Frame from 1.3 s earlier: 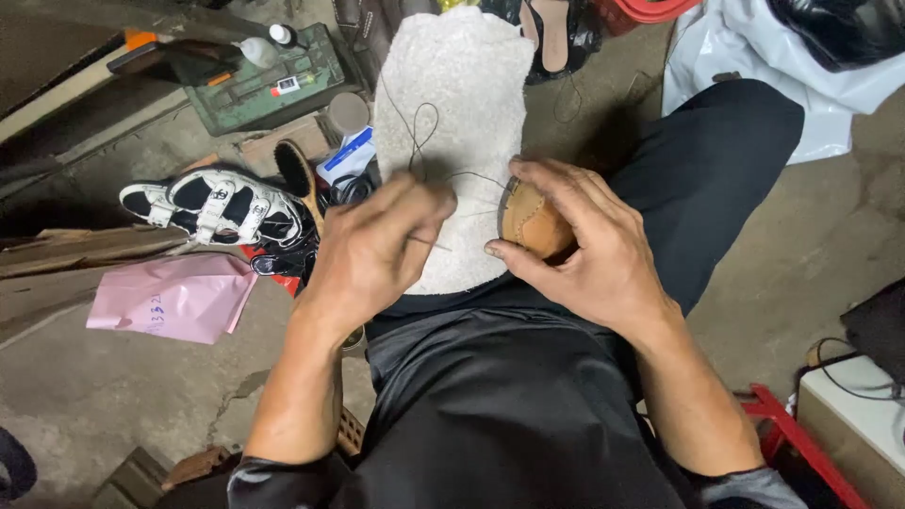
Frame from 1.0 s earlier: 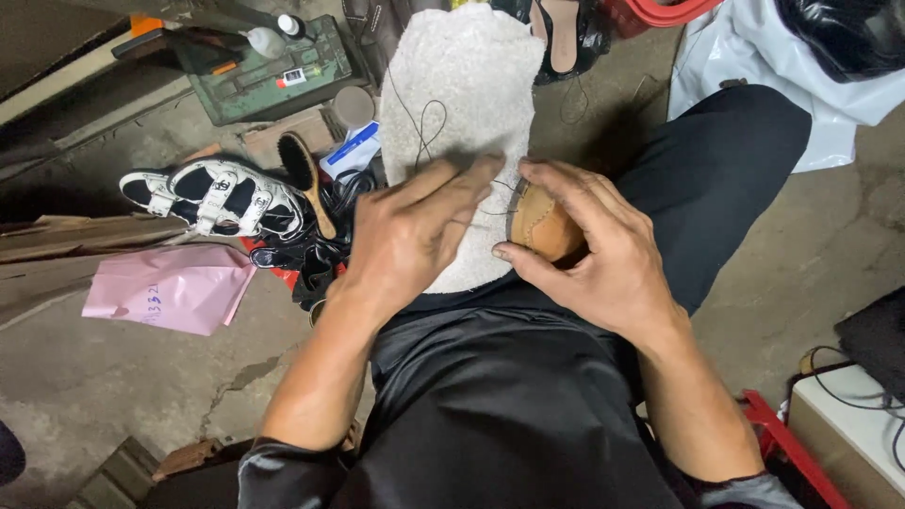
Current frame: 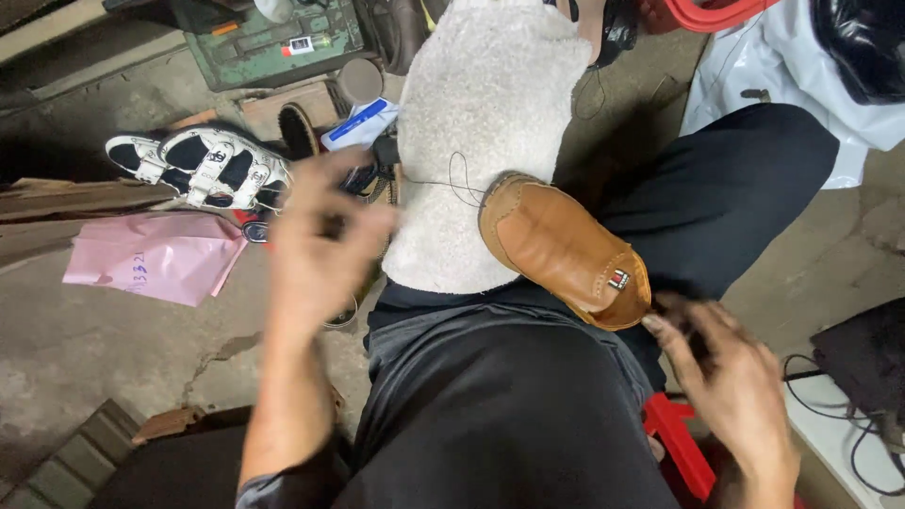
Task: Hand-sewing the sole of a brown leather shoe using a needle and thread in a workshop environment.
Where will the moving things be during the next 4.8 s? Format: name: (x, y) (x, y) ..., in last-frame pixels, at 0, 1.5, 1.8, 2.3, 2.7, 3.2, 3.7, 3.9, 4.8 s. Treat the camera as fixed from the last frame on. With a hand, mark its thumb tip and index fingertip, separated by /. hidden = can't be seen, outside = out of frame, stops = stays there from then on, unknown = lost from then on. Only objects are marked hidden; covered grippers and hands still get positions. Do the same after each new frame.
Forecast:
brown leather shoe: (563, 249) (564, 254) (573, 256) (576, 232) (593, 226) (587, 220) (573, 233) (571, 235) (562, 244)
wooden-handled sewing awl: (332, 226) (455, 252) (473, 249) (404, 226) (472, 231) (479, 223) (452, 217) (445, 214) (454, 200)
dark sewing thread: (458, 181) (410, 184) (431, 177) (450, 190) stops
left hand: (394, 210)/(379, 218) (504, 233)/(484, 181) (519, 225)/(503, 188) (420, 230)/(398, 174) (473, 266)/(498, 224) (466, 247)/(509, 208) (437, 252)/(481, 210) (416, 252)/(480, 209) (420, 248)/(424, 285)
right hand: (656, 329)/(669, 309) (699, 329)/(669, 335) (696, 320)/(674, 337) (502, 224)/(563, 146) (547, 234)/(570, 142) (545, 228)/(572, 138) (513, 240)/(563, 143) (533, 212)/(555, 151) (526, 200)/(536, 161)

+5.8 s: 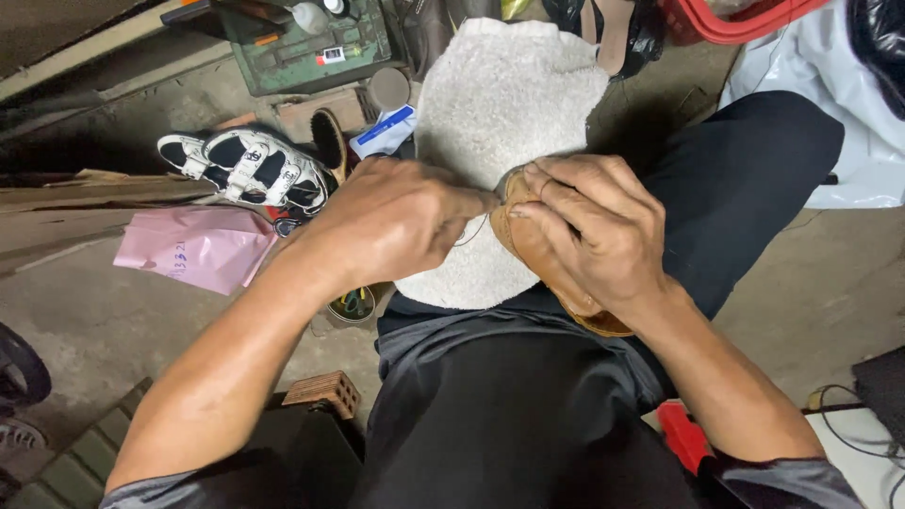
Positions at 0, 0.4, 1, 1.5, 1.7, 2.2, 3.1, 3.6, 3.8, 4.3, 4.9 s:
brown leather shoe: (563, 254) (562, 258) (562, 258) (562, 258) (562, 258) (563, 251) (568, 251) (585, 253) (574, 246) (576, 244) (580, 266)
wooden-handled sewing awl: (445, 209) (422, 211) (432, 214) (416, 227) (422, 229) (410, 208) (442, 202) (445, 212) (446, 206) (432, 198) (430, 204)
dark sewing thread: (470, 235) (461, 230) (468, 235) (463, 249) (456, 238) (453, 227) (458, 227) (467, 226) (471, 225) (473, 227) (477, 239)
left hand: (431, 229)/(483, 229) (449, 233)/(464, 213) (450, 236)/(461, 223) (434, 249)/(444, 240) (446, 248)/(465, 232) (443, 223)/(462, 213) (471, 218)/(483, 213) (487, 220)/(496, 233) (473, 223)/(486, 213) (496, 212)/(444, 198) (499, 218)/(465, 207)
right hand: (518, 197)/(528, 177) (769, 329)/(747, 324) (631, 340)/(641, 322) (696, 472)/(670, 461) (625, 336)/(608, 325) (555, 253)/(544, 234) (557, 243)/(538, 198) (575, 257)/(564, 220) (598, 298)/(595, 289) (603, 279)/(600, 298) (589, 317)/(617, 362)

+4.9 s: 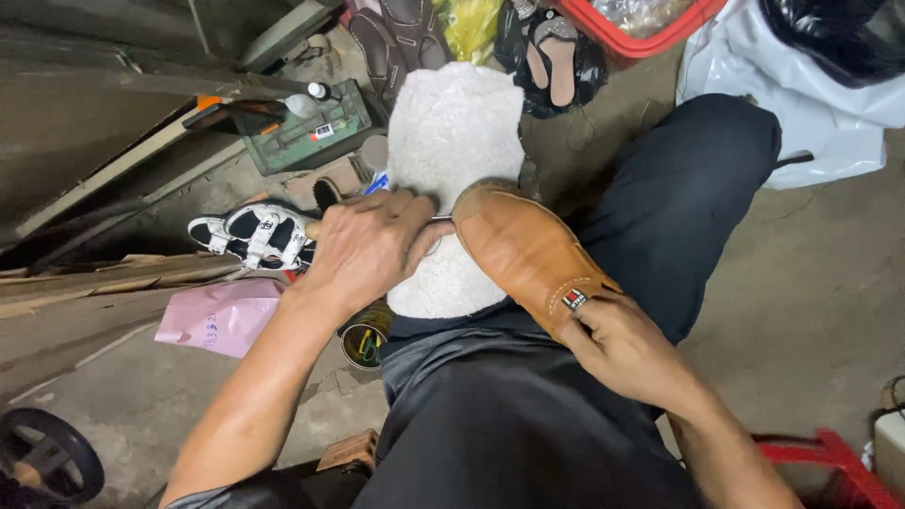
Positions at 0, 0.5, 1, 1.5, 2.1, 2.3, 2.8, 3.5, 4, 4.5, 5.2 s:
brown leather shoe: (532, 257) (526, 254) (530, 252) (512, 249) (526, 244) (529, 243) (544, 247) (521, 238) (525, 238) (522, 237) (538, 249)
wooden-handled sewing awl: (389, 223) (387, 223) (354, 235) (344, 230) (392, 219) (392, 218) (292, 217) (386, 223) (380, 232) (204, 249) (453, 214)
dark sewing thread: (433, 246) (432, 241) (427, 225) (411, 222) (425, 214) (429, 211) (440, 205) (425, 218) (424, 210) (395, 214) (420, 197)
left hand: (449, 226)/(422, 222) (441, 224)/(401, 226) (384, 232)/(389, 232) (365, 220)/(368, 217) (456, 207)/(434, 192) (455, 204)/(431, 185) (390, 210)/(302, 237) (415, 207)/(418, 193) (408, 222)/(409, 256) (234, 209)/(263, 242) (486, 213)/(489, 184)
right hand: (556, 306)/(589, 345) (555, 307)/(580, 335) (465, 247)/(454, 199) (448, 228)/(442, 185) (456, 221)/(454, 178) (460, 216)/(454, 176) (472, 209)/(471, 166) (509, 300)/(525, 258) (451, 237)/(437, 185) (467, 246)/(467, 164) (727, 291)/(728, 330)

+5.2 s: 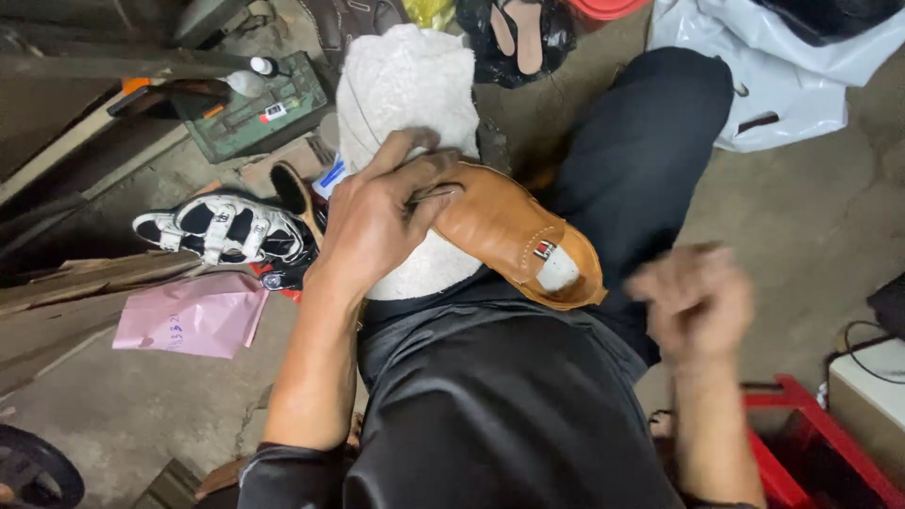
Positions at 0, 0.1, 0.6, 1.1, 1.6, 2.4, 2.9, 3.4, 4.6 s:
brown leather shoe: (509, 230) (505, 225) (507, 233) (504, 224) (515, 224) (496, 215) (515, 222) (534, 223) (533, 218)
wooden-handled sewing awl: (417, 199) (418, 195) (320, 215) (351, 196) (348, 196) (310, 266) (363, 249) (405, 241) (393, 224)
dark sewing thread: (378, 183) (382, 180) (397, 168) (398, 161) (413, 163) (367, 209) (398, 200) (429, 191) (432, 180)
left hand: (452, 196)/(454, 164) (445, 193)/(453, 159) (351, 182)/(369, 189) (378, 185)/(383, 161) (384, 178)/(394, 161) (359, 237)/(350, 270) (381, 227)/(369, 223) (404, 232)/(388, 159) (418, 218)/(412, 157)
right hand: (699, 261)/(700, 300) (837, 266)/(824, 285) (624, 229)/(633, 207) (434, 232)/(426, 149) (443, 237)/(433, 151) (427, 213)/(410, 152) (447, 225)/(434, 151) (471, 232)/(467, 150) (473, 223)/(468, 139)

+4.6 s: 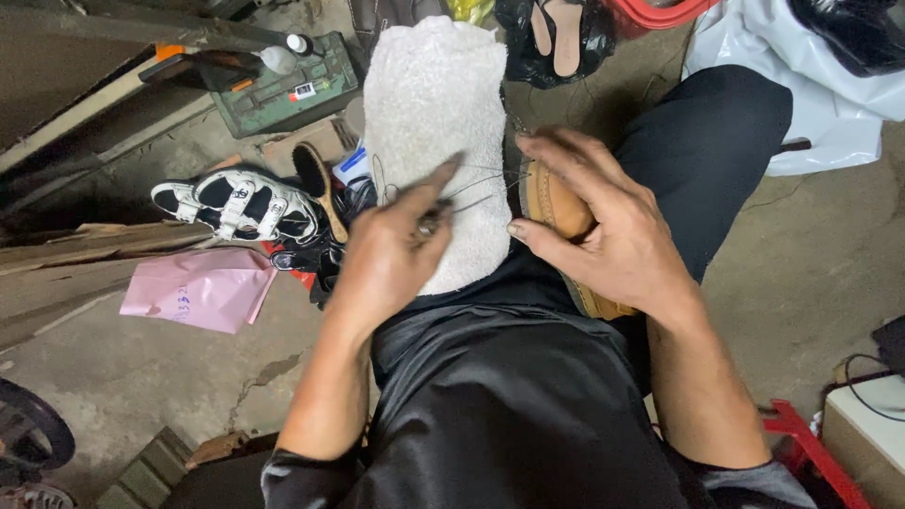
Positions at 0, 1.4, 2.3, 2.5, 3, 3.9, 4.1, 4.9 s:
brown leather shoe: (574, 229) (541, 236) (541, 236) (539, 230) (547, 224) (558, 210) (547, 200) (543, 205)
wooden-handled sewing awl: (431, 222) (258, 242) (402, 229) (412, 228) (429, 218) (430, 203) (361, 197) (431, 199)
dark sewing thread: (474, 181) (415, 194) (403, 147) (388, 189) (395, 195) (467, 156) (426, 175) (436, 143)
left hand: (456, 218)/(458, 156) (258, 189)/(259, 205) (445, 209)/(426, 149) (446, 216)/(441, 172) (454, 189)/(466, 179) (470, 182)/(481, 161) (376, 202)/(380, 154) (450, 231)/(457, 187)
right hand: (516, 229)/(522, 144) (776, 340)/(793, 321) (640, 313)/(627, 315) (607, 291)/(598, 273) (588, 281)/(568, 277) (499, 201)/(517, 98) stops

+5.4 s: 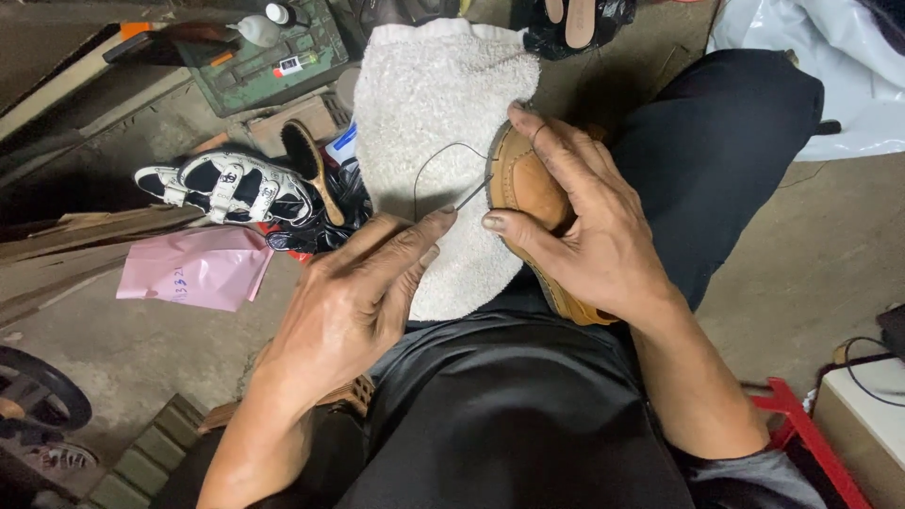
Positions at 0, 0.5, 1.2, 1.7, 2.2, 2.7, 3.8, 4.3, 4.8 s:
brown leather shoe: (546, 221) (531, 229) (526, 235) (534, 239) (544, 247) (533, 241) (524, 243) stops
wooden-handled sewing awl: (421, 230) (382, 220) (403, 210) (416, 212) (430, 214) (395, 212) (369, 220) (352, 240) (351, 232)
dark sewing thread: (431, 157) (431, 157) (431, 157) (431, 157) (431, 157) (431, 157) (397, 158) (392, 169) (404, 162)
left hand: (414, 257)/(450, 215) (357, 251)/(410, 220) (366, 248)/(450, 188) (395, 252)/(467, 188) (412, 255)/(474, 192) (374, 236)/(422, 233) (377, 238)/(408, 221) (376, 255)/(396, 236) (378, 254)/(400, 226)
right hand: (492, 221)/(514, 113) (484, 212)/(494, 127) (472, 188)/(478, 134) (479, 174)/(479, 130) (481, 183)/(488, 129) (486, 190)/(489, 139) (742, 320)/(737, 312) (656, 366)/(638, 347) (560, 299)/(551, 313)

